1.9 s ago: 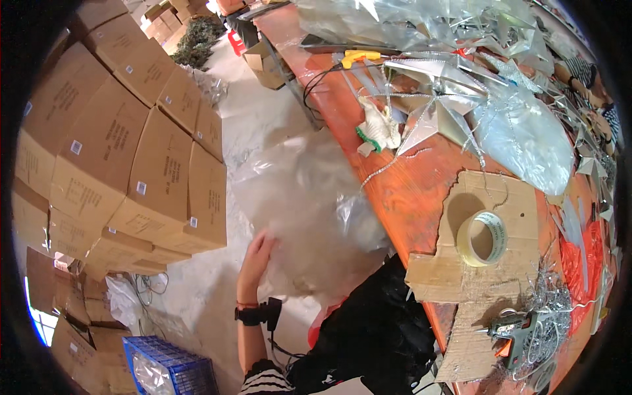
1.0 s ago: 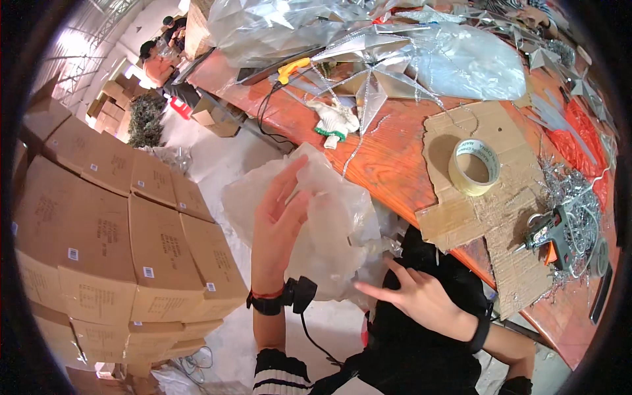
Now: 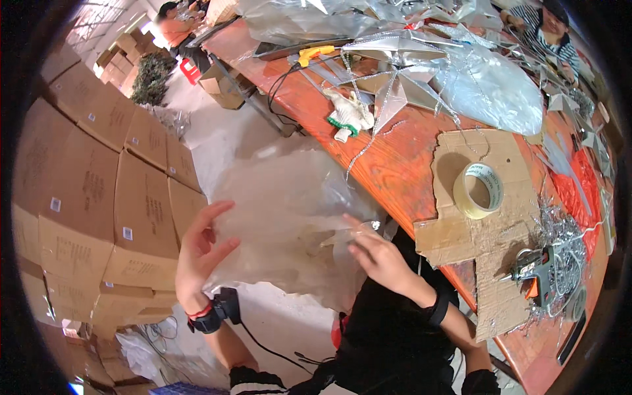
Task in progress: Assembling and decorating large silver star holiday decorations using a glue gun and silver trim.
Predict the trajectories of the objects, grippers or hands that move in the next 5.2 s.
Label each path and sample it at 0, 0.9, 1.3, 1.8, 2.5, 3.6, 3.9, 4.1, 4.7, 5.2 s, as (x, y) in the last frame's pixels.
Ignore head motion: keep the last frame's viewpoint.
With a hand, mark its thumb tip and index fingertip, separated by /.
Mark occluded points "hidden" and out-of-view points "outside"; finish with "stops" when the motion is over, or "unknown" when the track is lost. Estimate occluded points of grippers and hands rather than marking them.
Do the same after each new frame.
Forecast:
large translucent plastic bag: (291, 225) (289, 213) (277, 118) hidden hidden (282, 200) (288, 197) (286, 166) hidden hidden
left hand: (234, 238)/(227, 201) (334, 221)/(330, 223) (382, 146)/(373, 141) (410, 144)/(402, 137) (376, 176)/(370, 163) (300, 312)/(301, 299) (269, 293)/(270, 273) (272, 284)/(275, 264) (301, 233)/(305, 235) (322, 208)/(328, 216)
right hand: (355, 254)/(347, 236) (355, 276)/(342, 259) (353, 269)/(342, 249) (370, 237)/(366, 215) (351, 240)/(348, 219) (375, 237)/(369, 216) (369, 246)/(354, 220) (353, 241)/(340, 216) (359, 235)/(351, 213) (367, 239)/(361, 217)

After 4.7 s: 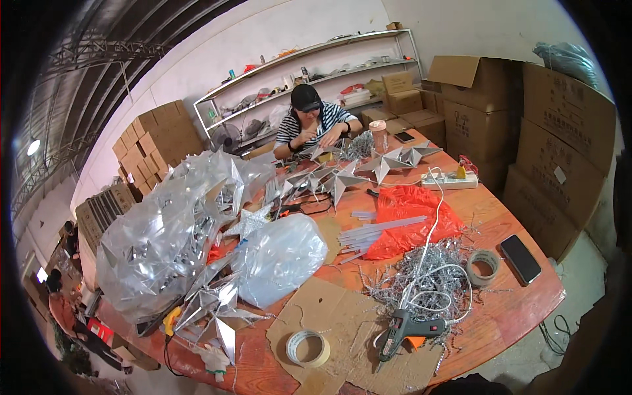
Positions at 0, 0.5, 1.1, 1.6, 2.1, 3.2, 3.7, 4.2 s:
large plain silver star: hidden hidden (284, 360) (304, 335) (297, 331) (301, 329) (303, 328) (309, 336)
dark green glue gun with orange trigger: (403, 329) (403, 329) (403, 329) (403, 329) (403, 329) (401, 324) (408, 322) (402, 293)
left hand: outside outside outside/(294, 394) (295, 376)/(315, 371) (281, 366)/(288, 361) (306, 367)/(316, 370) (311, 371)/(320, 369) (318, 381)/(322, 375)
right hand: outside outside outside outside outside (420, 333)/(417, 316) (427, 338)/(429, 307) (419, 316)/(420, 292)

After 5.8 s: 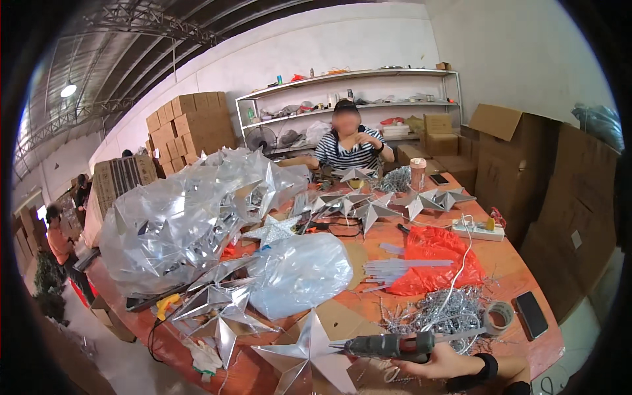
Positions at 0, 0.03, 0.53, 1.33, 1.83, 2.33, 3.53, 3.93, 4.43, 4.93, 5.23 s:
large plain silver star: (309, 358) (310, 357) (312, 362) (331, 361) (323, 365) (326, 366) (321, 359) (323, 359) (316, 355) stops
dark green glue gun with orange trigger: (390, 347) (392, 346) (408, 343) (432, 346) (402, 352) (398, 356) (418, 382) (420, 383) outside outside outside
right hand: (398, 368)/(392, 353) (399, 368)/(393, 353) (401, 366)/(397, 353) (415, 371)/(415, 354) (394, 374)/(394, 359) (395, 374)/(389, 358) outside/(419, 379) outside/(422, 380) outside/(433, 394) stops

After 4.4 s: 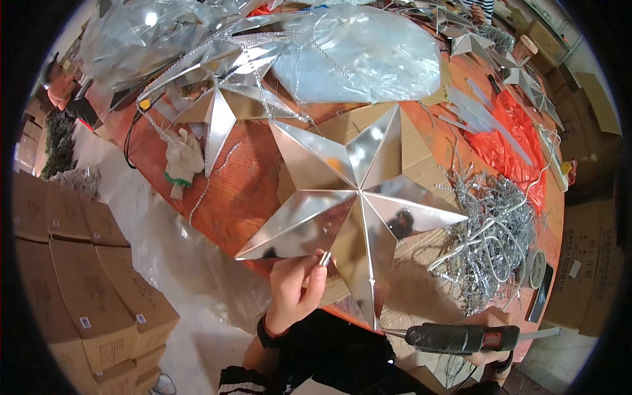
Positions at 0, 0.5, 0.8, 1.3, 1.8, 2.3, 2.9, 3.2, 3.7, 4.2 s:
large plain silver star: (359, 191) (359, 191) (357, 192) (353, 193) (345, 194) (354, 195) (357, 196) stops
dark green glue gun with orange trigger: (457, 339) (452, 340) (450, 338) (444, 335) (434, 270) stops
strand of silver trim: hidden hidden hidden hidden hidden hidden (584, 219) (585, 237) hidden hidden
left hand: (323, 266)/(325, 259) (320, 265)/(320, 257) (319, 265)/(320, 257) (309, 262)/(316, 262) (302, 257)/(307, 262) (312, 260)/(322, 252) (318, 262)/(328, 246) (321, 263)/(333, 247) (301, 309)/(307, 318) outside/(372, 382)
right hand: (451, 355)/(460, 329) (447, 358)/(457, 331) (447, 358)/(456, 331) (448, 343)/(452, 323) (490, 253)/(493, 255) (503, 212)/(504, 204) (606, 200)/(607, 194) (613, 232)/(615, 221) unknown

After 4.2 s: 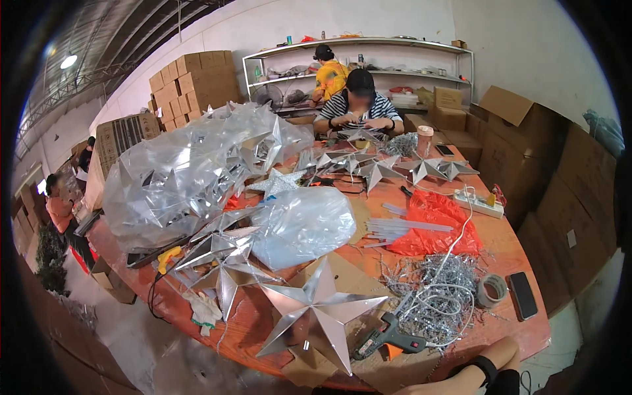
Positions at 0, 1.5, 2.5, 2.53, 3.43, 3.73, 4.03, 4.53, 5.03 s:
strand of silver trim: hidden hidden (368, 388) (368, 388) (364, 392) (363, 392) (362, 393) (360, 394) (377, 376)
left hand: outside outside outside/(367, 388) outside/(367, 388) outside outside outside outside outside
right hand: outside outside (390, 388)/(373, 378) (390, 388)/(373, 379) outside outside outside/(376, 394) outside (392, 360)/(387, 345)

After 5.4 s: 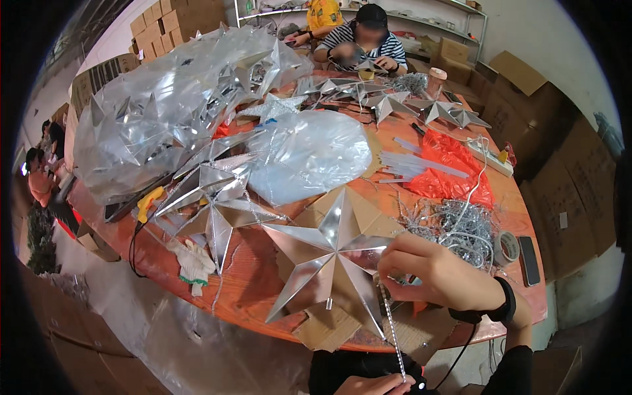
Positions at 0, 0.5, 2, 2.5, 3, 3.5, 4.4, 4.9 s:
strand of silver trim: (393, 331) (377, 318) (375, 313) (376, 312) (376, 313) (374, 314) (370, 312) (366, 307)
left hand: (407, 388)/(411, 383) (418, 391)/(417, 385) (419, 383)/(421, 374) (420, 383)/(422, 375) (415, 384)/(419, 374) (408, 381)/(414, 380) (398, 379)/(402, 377) (390, 373)/(396, 373)
right hand: (392, 292)/(388, 277) (354, 264)/(351, 249) (357, 265)/(349, 251) (357, 266)/(349, 253) (359, 267)/(348, 253) stops

